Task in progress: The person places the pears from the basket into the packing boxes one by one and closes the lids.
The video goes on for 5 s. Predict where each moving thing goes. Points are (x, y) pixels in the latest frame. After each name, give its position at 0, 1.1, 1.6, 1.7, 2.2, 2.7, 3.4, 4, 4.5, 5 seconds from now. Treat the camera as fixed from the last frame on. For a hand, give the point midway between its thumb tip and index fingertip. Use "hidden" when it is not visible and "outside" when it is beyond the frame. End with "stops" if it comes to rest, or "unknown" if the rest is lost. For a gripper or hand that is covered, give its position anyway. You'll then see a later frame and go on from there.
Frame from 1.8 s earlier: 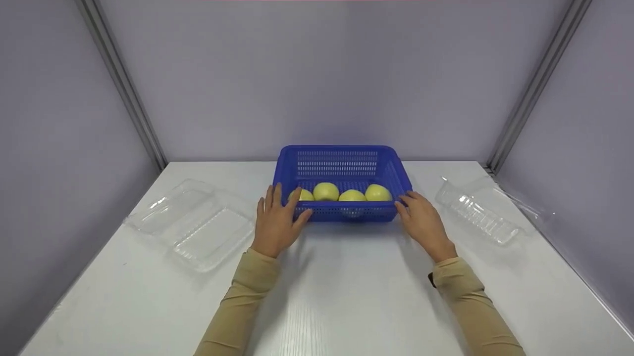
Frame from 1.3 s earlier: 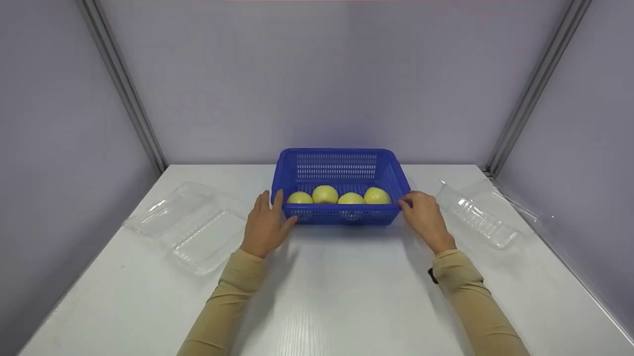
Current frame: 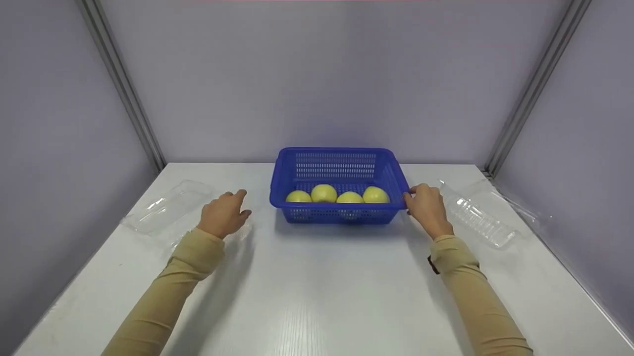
clear plastic clamshell box: (188, 223) (191, 226) (199, 234) (199, 236) (212, 248) (236, 255) (263, 260) (283, 262) (300, 263) (308, 263)
left hand: (245, 203) (178, 218) (191, 224) (193, 227) (207, 246) (232, 257) (262, 259) (284, 260) (299, 261) (308, 261)
right hand: (406, 192) (404, 194) (405, 193) (405, 193) (406, 193) (405, 193) (405, 193) (406, 192) (387, 190) (371, 193)

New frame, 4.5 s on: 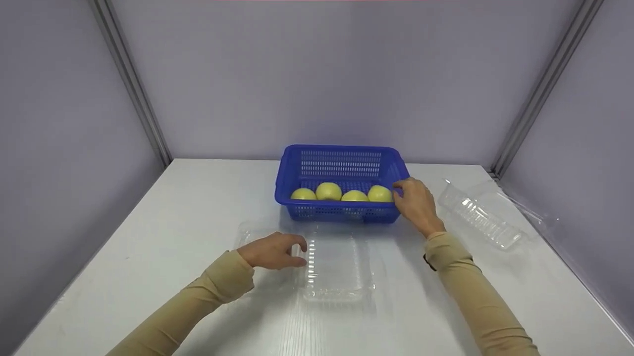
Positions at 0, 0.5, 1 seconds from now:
right hand: (393, 189) (376, 192) (371, 195)

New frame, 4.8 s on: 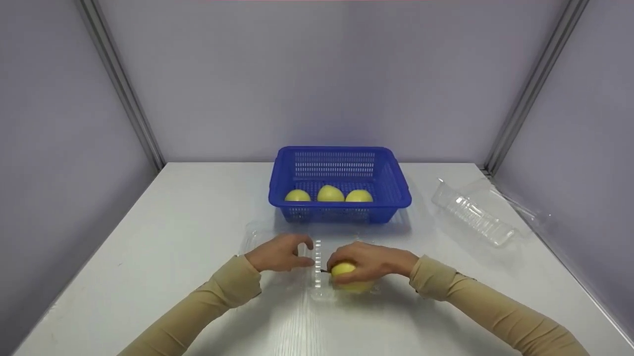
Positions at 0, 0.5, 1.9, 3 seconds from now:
right hand: (331, 278) (332, 279) (333, 231) (356, 190)

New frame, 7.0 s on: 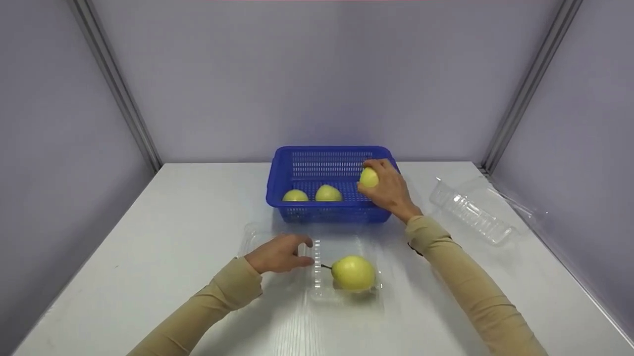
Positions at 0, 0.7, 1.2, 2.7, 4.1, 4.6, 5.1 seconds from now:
yellow pear: (371, 179) (352, 200) (345, 229) (344, 242) (348, 248) stops
left hand: (311, 255) (312, 255) (311, 255) (305, 257) (241, 246) (234, 230) (250, 211)
right hand: (360, 175) (340, 202) (332, 233) (338, 232) (359, 234) (364, 236) (363, 238)

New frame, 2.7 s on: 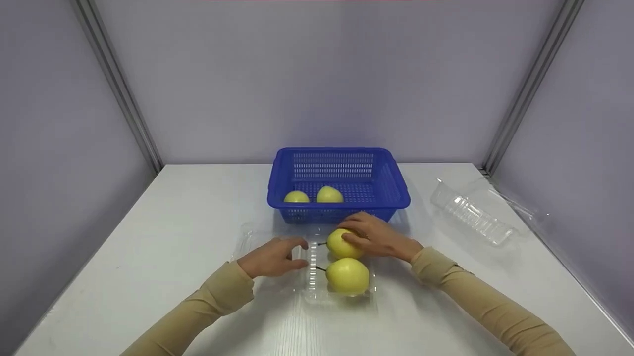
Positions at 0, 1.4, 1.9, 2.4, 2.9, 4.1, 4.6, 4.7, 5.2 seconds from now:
clear plastic clamshell box: (305, 262) (305, 265) (306, 263) (311, 261) (330, 258) (343, 264) (342, 264) (343, 265) (338, 266)
yellow pear: (348, 277) (348, 277) (348, 277) (348, 277) (348, 277) (348, 277) (348, 277) (355, 287) (345, 292)
yellow pear: (345, 243) (349, 249) (349, 249) (349, 249) (349, 249) (349, 249) (349, 249) (350, 251) (351, 255)
left hand: (306, 258) (242, 247) (236, 231) (252, 213) (305, 214) (361, 283) (358, 288) (359, 288) (349, 291)
right hand: (340, 234) (360, 236) (365, 237) (364, 239) (365, 239) (366, 230) (361, 225) (361, 225) (369, 230)

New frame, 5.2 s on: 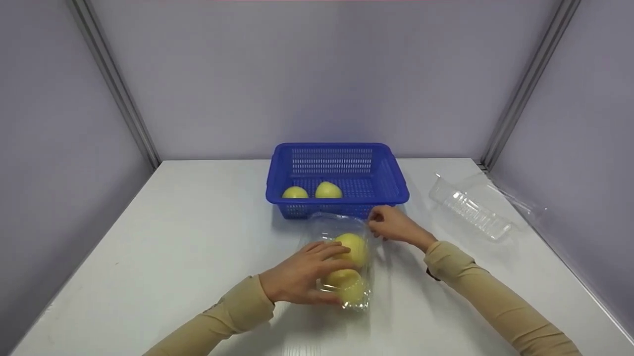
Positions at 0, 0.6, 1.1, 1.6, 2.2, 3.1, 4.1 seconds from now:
clear plastic clamshell box: (337, 261) (335, 259) (334, 255) (338, 246) (340, 244) (339, 243) (325, 248)
yellow pear: (345, 286) (331, 282) (320, 275) (316, 258) (316, 251) (314, 250) (300, 251)
yellow pear: (350, 250) (350, 252) (352, 255) (356, 252) (357, 251) (355, 250) (336, 258)
left hand: (348, 285) (321, 274) (297, 249) (289, 228) (296, 241) (294, 253) (278, 251)
right hand: (368, 226) (374, 232) (379, 243) (385, 245) (382, 248) (381, 249) (391, 212)

